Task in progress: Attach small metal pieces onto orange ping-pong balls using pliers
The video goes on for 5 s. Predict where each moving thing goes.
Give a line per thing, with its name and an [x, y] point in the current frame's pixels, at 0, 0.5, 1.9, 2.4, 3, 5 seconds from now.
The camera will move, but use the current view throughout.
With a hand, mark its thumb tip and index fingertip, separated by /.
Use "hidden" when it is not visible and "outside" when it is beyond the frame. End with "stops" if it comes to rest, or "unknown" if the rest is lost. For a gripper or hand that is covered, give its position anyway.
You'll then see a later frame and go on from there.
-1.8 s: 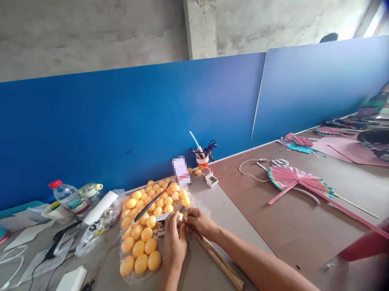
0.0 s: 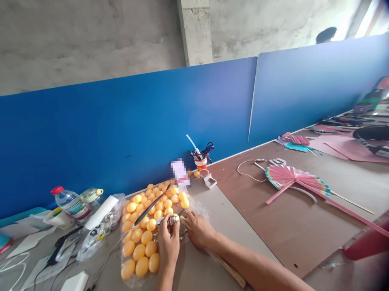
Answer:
wooden-handled hammer: [215, 255] [210, 245] [212, 242] stops
right hand: [192, 231]/[185, 223] [190, 220]/[185, 213] [187, 221]/[182, 213] [187, 226]/[181, 217] [187, 228]/[182, 219] [189, 224]/[183, 216]

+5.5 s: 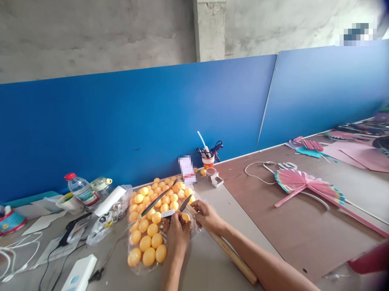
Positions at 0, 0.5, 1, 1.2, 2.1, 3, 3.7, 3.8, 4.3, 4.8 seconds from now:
right hand: [196, 219]/[191, 211] [197, 217]/[192, 211] [196, 216]/[192, 210] [196, 216]/[192, 210] [193, 218]/[191, 212] [195, 216]/[192, 209] [195, 220]/[191, 212] [195, 221]/[190, 213] [194, 221]/[190, 213] [198, 209]/[196, 203]

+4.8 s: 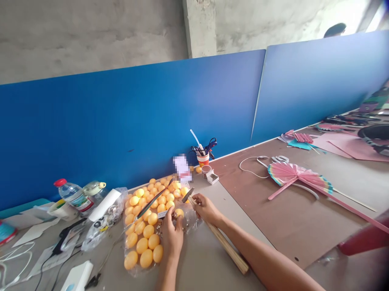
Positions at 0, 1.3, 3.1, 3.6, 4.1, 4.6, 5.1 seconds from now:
wooden-handled hammer: [216, 233] [218, 241] [215, 238] stops
left hand: [178, 214]/[174, 207] [172, 212]/[177, 213] [178, 212]/[172, 204] [180, 213]/[178, 205] [180, 214]/[179, 208] [185, 216]/[182, 209] [187, 216]/[183, 210]
right hand: [195, 207]/[192, 202] [187, 228]/[177, 214] [188, 212]/[187, 211] [189, 210]/[191, 209] [187, 213]/[189, 212] [186, 214]/[189, 215] [186, 214]/[190, 215]

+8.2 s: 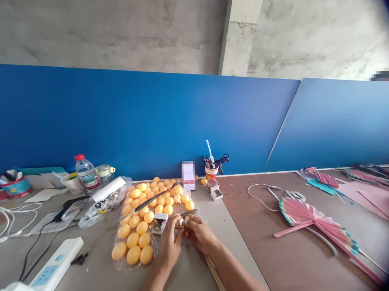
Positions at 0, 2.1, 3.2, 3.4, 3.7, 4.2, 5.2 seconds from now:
wooden-handled hammer: [207, 258] [210, 252] [206, 247] [205, 248] [205, 251] [206, 247] [203, 252]
right hand: [182, 221]/[186, 225] [195, 222]/[193, 222] [187, 218]/[187, 215] [186, 220]/[188, 219] [186, 222]/[189, 222] [189, 217]/[189, 215] [186, 222]/[181, 230]

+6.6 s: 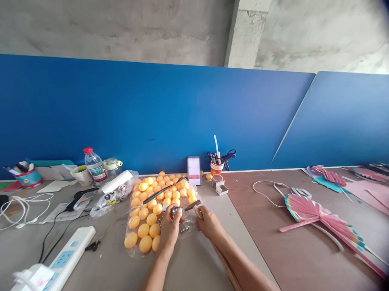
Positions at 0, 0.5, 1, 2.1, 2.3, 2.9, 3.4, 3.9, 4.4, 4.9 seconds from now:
orange ping-pong ball studded with metal tacks: [176, 212] [177, 212] [178, 213] [185, 215] stops
left hand: [179, 207]/[178, 207] [181, 208]/[179, 207] [181, 209]/[179, 208] [190, 216]/[187, 209] unknown
right hand: [198, 219]/[196, 213] [189, 231]/[187, 233] [197, 225]/[195, 224] [193, 211]/[195, 213] [192, 213]/[194, 215] [193, 213]/[194, 213] [193, 213]/[195, 214] [193, 217]/[195, 217] stops

